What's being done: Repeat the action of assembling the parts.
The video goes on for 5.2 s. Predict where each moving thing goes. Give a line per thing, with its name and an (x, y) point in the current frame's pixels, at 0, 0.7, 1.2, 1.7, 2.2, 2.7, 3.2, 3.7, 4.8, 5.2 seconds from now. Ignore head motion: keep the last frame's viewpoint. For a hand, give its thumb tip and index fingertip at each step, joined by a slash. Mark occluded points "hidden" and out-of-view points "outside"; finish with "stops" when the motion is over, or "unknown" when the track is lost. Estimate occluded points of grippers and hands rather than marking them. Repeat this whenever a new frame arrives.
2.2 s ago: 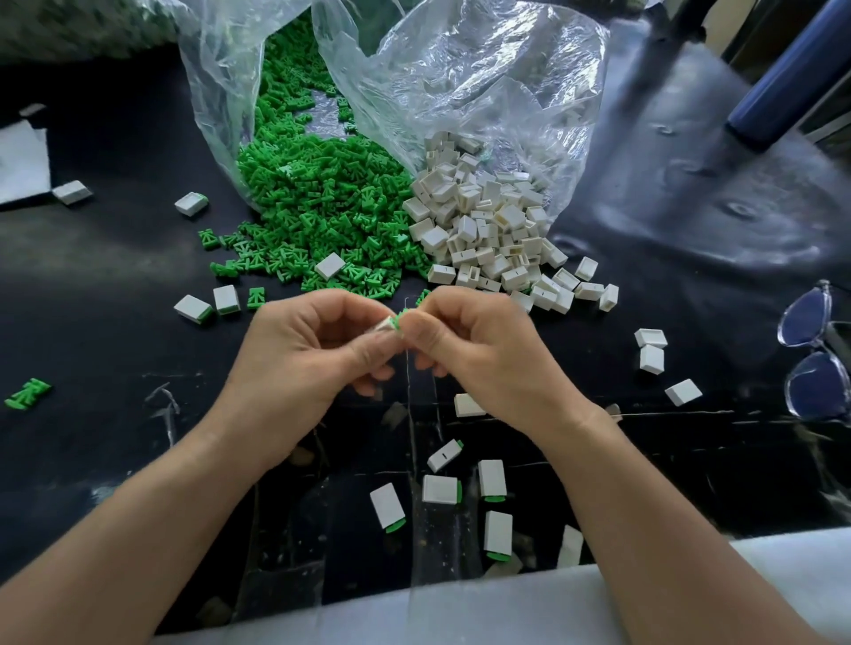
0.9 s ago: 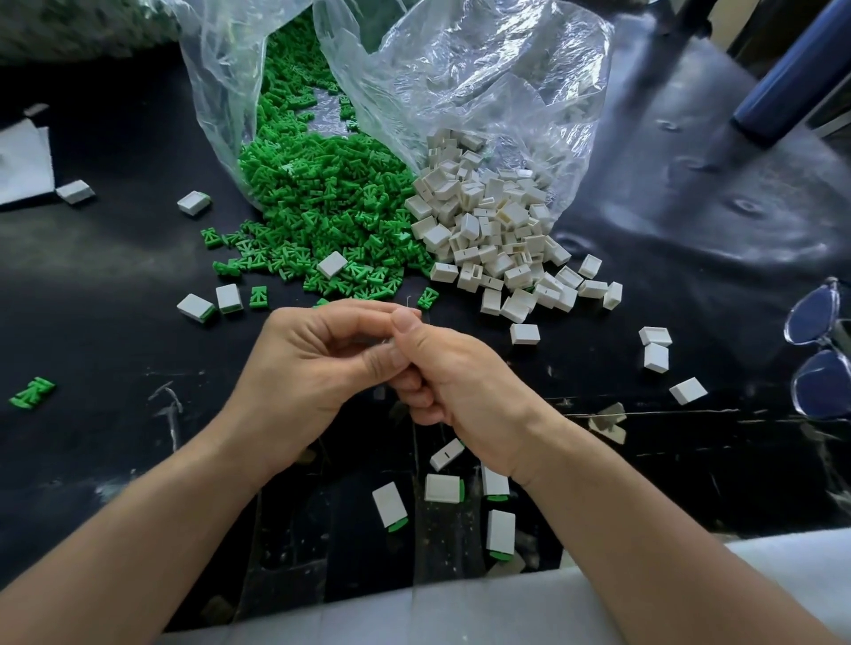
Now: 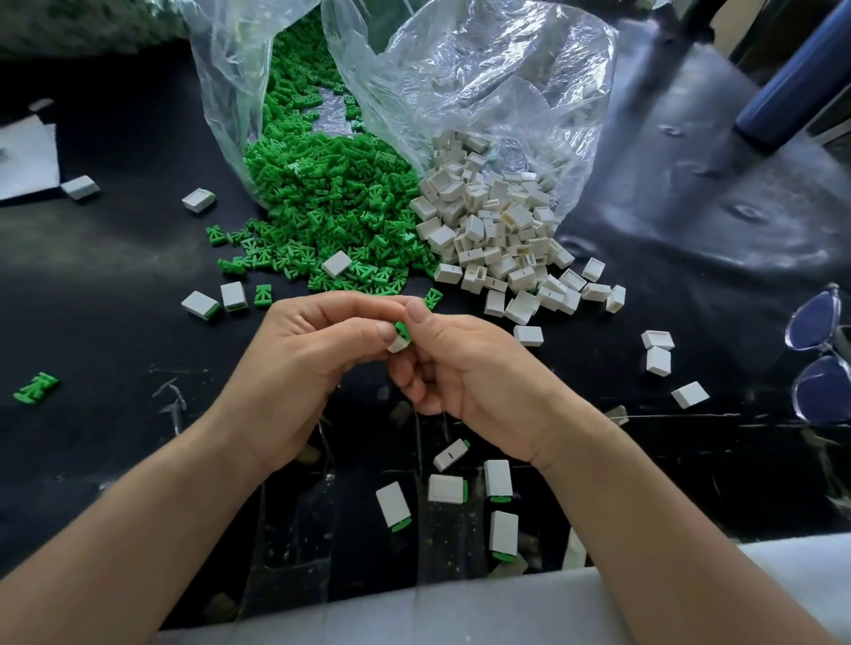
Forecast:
white plastic housing with green insert: (399, 338) hidden hidden hidden (404, 328) (424, 355) (493, 445) stops
white plastic housing: (448, 274) (448, 274) (448, 274) (448, 274) (448, 274) (448, 274) (441, 277) (440, 308) (388, 334) (380, 324)
left hand: (391, 337)/(425, 327) (418, 351)/(437, 331) (400, 350)/(430, 339) (406, 350)/(433, 341) (402, 327)/(435, 311) (431, 363)/(444, 334) (451, 385)/(464, 382) (406, 325)/(416, 316) (412, 356)/(414, 326) (402, 336)/(409, 304)
right hand: (392, 306)/(359, 359) (389, 321)/(351, 341) (380, 320)/(358, 340) (380, 318)/(355, 333) (406, 296)/(390, 349) (447, 263)/(437, 316) (463, 307)/(434, 244) (417, 307)/(416, 258) (421, 308)/(423, 298) (419, 304)/(413, 296)

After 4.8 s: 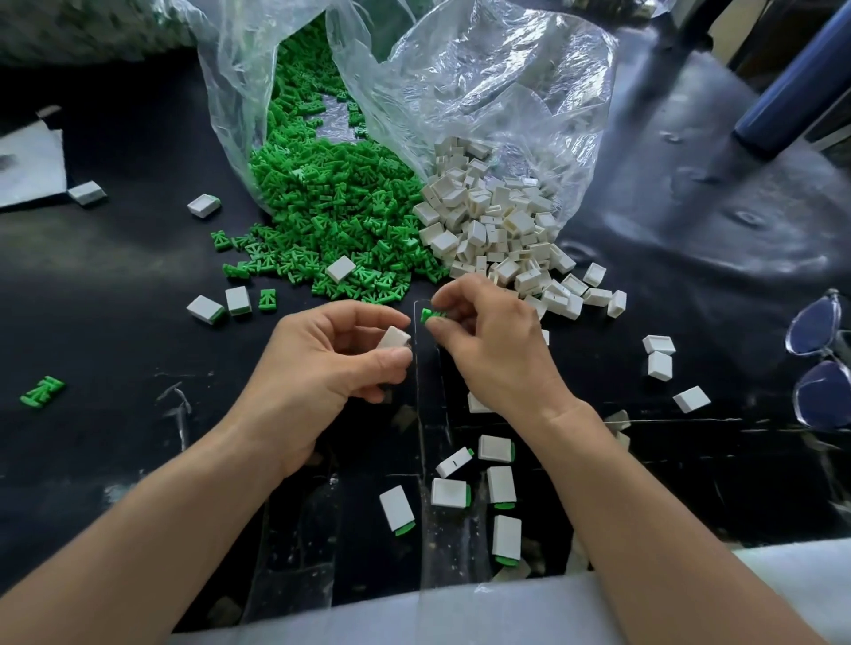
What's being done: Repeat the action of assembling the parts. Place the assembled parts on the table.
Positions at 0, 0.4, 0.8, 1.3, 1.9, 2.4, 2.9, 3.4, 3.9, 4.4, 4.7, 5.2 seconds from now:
white plastic housing: (394, 339) (385, 329) (390, 314) (398, 337) (396, 348) (401, 377) (400, 342) (400, 335) (396, 323) (394, 323) hidden hidden
green plastic clip: (431, 315) (427, 309) (422, 311) (414, 334) (416, 346) (415, 376) (415, 341) (413, 334) (414, 316) (412, 322) (404, 335) (398, 348)
left hand: (416, 360)/(418, 331) (406, 340)/(413, 308) (397, 324)/(404, 299) (416, 344)/(423, 342) (408, 355)/(419, 363) (401, 385)/(408, 397) (412, 355)/(420, 353) (407, 349)/(414, 348) (410, 338)/(420, 321) (411, 341)/(428, 329) (420, 350)/(442, 326) (413, 371)/(429, 333)
right hand: (424, 313)/(426, 303) (422, 309)/(416, 300) (421, 305)/(417, 299) (412, 328)/(399, 326) (411, 343)/(434, 362) (410, 367)/(425, 378) (415, 335)/(426, 355) (410, 333)/(423, 357) (400, 319)/(413, 347) (414, 290)/(357, 359) (409, 308)/(367, 382) (400, 323)/(399, 375)

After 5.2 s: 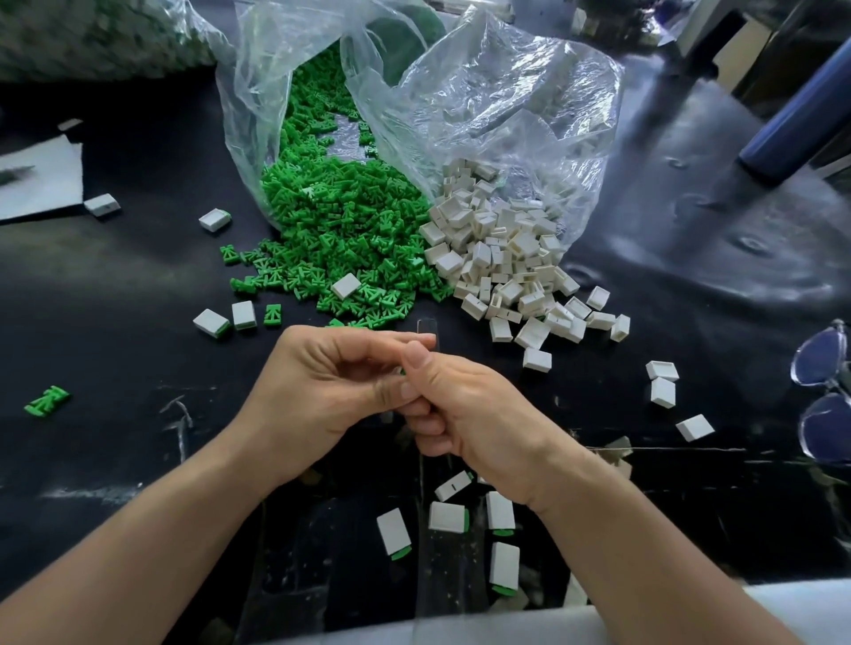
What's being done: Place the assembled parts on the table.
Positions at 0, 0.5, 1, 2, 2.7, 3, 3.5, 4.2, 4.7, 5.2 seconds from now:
white plastic housing: hidden hidden (412, 365) hidden hidden hidden (407, 365) (437, 464) stops
green plastic clip: (400, 371) (407, 362) (413, 354) hidden hidden hidden (414, 348) (453, 455) stops
white plastic housing: (475, 307) (475, 307) (475, 307) (475, 307) (475, 307) (475, 307) (474, 314) (474, 322) (401, 344) (359, 321)
left hand: (414, 393)/(432, 356) (416, 394)/(433, 353) (414, 369)/(436, 336) (411, 375)/(436, 361) (430, 388)/(434, 359) (406, 366)/(434, 348) (408, 363)/(430, 351) (437, 385)/(444, 381) (403, 352)/(406, 343) (372, 313)/(357, 311)
right hand: (403, 346)/(401, 397) (389, 345)/(390, 399) (406, 331)/(400, 378) (396, 343)/(363, 369) (398, 340)/(365, 360) (403, 331)/(360, 350) (445, 300)/(442, 323) (467, 318)/(463, 307) (396, 347)/(394, 333) (402, 344)/(390, 285)

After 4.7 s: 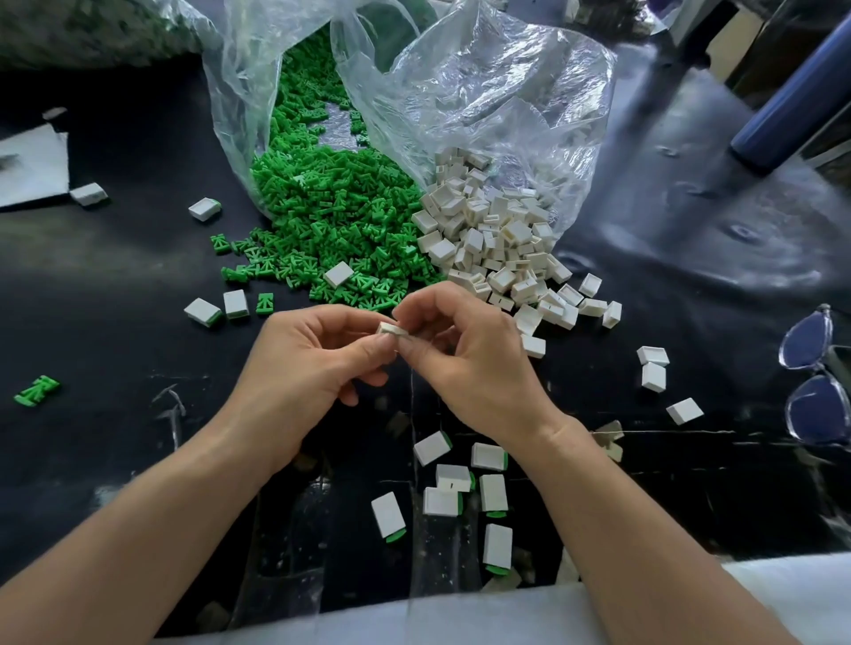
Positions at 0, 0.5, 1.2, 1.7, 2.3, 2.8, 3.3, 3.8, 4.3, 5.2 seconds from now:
white plastic housing: (394, 331) (349, 307) (369, 320) (373, 323) (374, 329) (380, 330) (380, 333) (382, 331) (389, 368) (393, 338)
green plastic clip: hidden hidden (402, 331) (412, 342) (419, 307) (399, 317) (395, 326) (399, 328) (403, 366) (411, 334)
left hand: (395, 338)/(399, 330) (364, 300)/(349, 298) (367, 315)/(376, 296) (375, 326)/(375, 310) (390, 336)/(385, 321) (396, 338)/(396, 318) (397, 339)/(399, 324) (397, 342)/(398, 332) (409, 378)/(407, 380) (407, 362)/(420, 344)
right hand: (389, 334)/(387, 319) (395, 332)/(382, 273) (394, 333)/(393, 307) (410, 312)/(409, 321) (425, 297)/(410, 281) (399, 306)/(396, 299) (394, 321)/(386, 310) (398, 323)/(404, 351) (401, 359)/(423, 376) (416, 282)/(353, 366)

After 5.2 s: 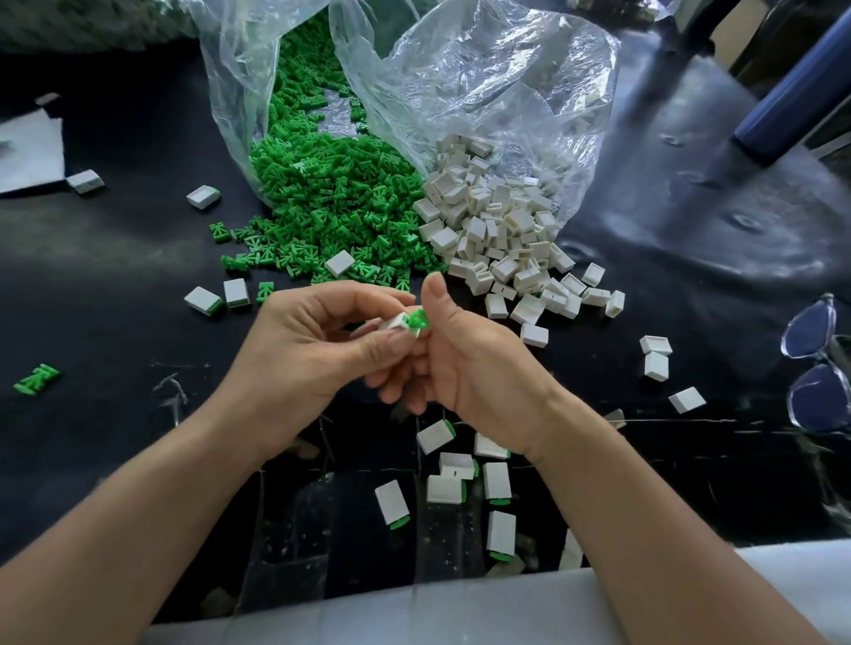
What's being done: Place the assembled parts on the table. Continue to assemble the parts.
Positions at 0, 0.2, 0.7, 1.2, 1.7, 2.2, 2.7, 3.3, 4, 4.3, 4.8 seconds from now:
white plastic housing: (399, 323) (402, 327) (400, 332) (398, 337) (396, 342) hidden hidden (395, 336) (420, 457) stops
green plastic clip: (416, 321) (416, 324) (401, 336) (407, 319) (396, 329) hidden hidden hidden (428, 453) stops
white plastic housing: (480, 282) (480, 282) (480, 282) (480, 282) (480, 282) (480, 282) (480, 282) (480, 282) (485, 285) (474, 285) (390, 319)
left hand: (412, 348)/(425, 331) (417, 347)/(427, 325) (415, 356)/(435, 318) (414, 345)/(430, 319) (392, 337)/(424, 322) (400, 341)/(430, 322) (404, 346)/(431, 330) (399, 329)/(433, 320) (454, 408)/(470, 400) (442, 375)/(456, 350) (398, 328)/(403, 315)
right hand: (421, 268)/(357, 354) (421, 278)/(373, 367) (410, 304)/(403, 367) (395, 288)/(351, 344) (387, 312)/(381, 363) (386, 320)/(356, 353) (384, 322)/(353, 329) (391, 290)/(385, 364) (488, 290)/(479, 269) (471, 287)/(471, 275) (390, 318)/(387, 305)

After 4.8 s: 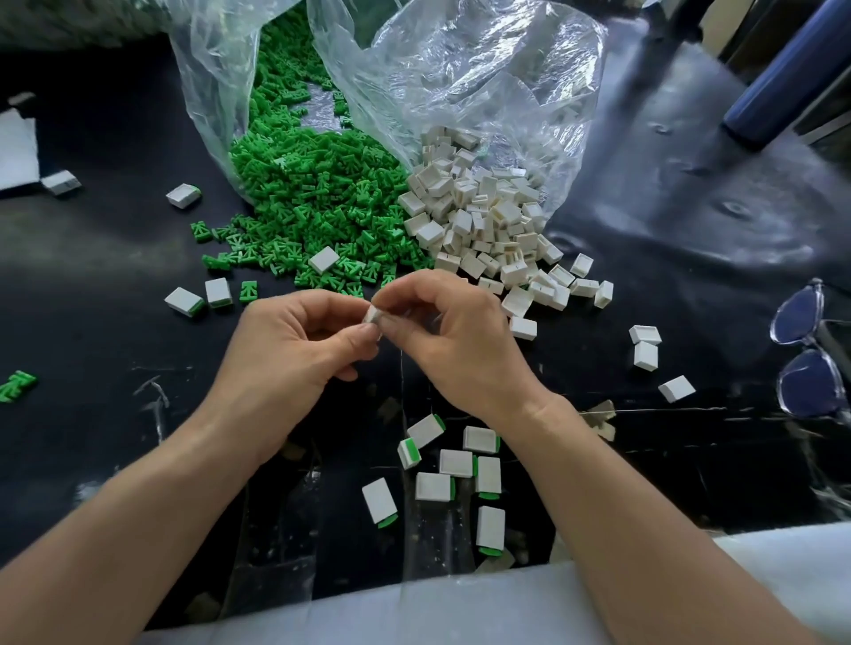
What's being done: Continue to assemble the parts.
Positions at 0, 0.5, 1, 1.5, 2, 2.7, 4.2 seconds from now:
white plastic housing: (374, 315) (351, 300) (344, 287) (354, 292) (375, 313) (375, 319) hidden
green plastic clip: hidden hidden (393, 365) (404, 340) (392, 301) (390, 316) (389, 318)
left hand: (383, 324)/(387, 311) (352, 299)/(360, 291) (345, 286)/(353, 279) (364, 293)/(364, 284) (385, 318)/(390, 311) (387, 323)/(389, 318) (395, 340)/(413, 309)
right hand: (375, 314)/(372, 301) (410, 290)/(401, 285) (370, 340)/(369, 320) (387, 346)/(387, 326) (395, 301)/(398, 292) (390, 313)/(391, 334) (382, 288)/(367, 361)

